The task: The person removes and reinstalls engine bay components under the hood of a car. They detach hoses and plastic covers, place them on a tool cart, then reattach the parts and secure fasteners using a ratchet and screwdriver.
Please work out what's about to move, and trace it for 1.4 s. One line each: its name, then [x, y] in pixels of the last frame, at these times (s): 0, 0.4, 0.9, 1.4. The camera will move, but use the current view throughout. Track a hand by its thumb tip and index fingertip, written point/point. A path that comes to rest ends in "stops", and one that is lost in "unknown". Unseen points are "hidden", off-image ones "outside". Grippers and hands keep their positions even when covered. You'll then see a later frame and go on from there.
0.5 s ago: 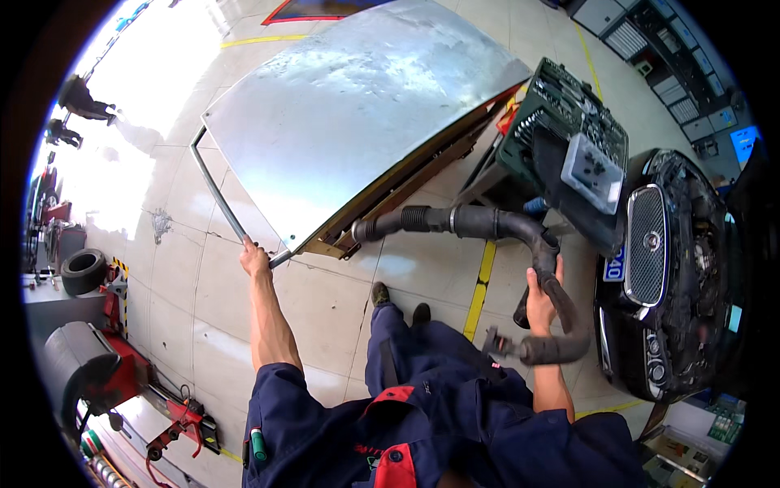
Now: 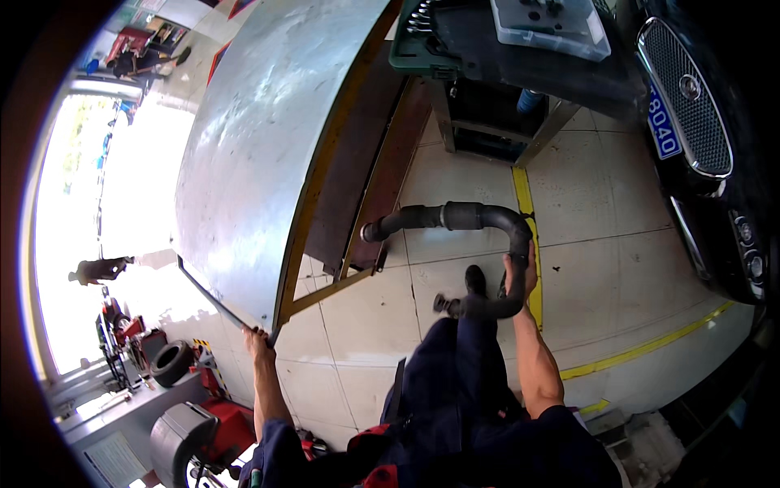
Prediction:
black curved rubber hose: [512, 224] [421, 197] [376, 222] hidden
left hand: [240, 323]/[252, 326] [241, 353]/[240, 345] [256, 329]/[273, 334] [407, 70]/[397, 68]
right hand: [506, 256]/[532, 240] [400, 212]/[417, 192] [513, 249]/[510, 244] [623, 88]/[622, 100]

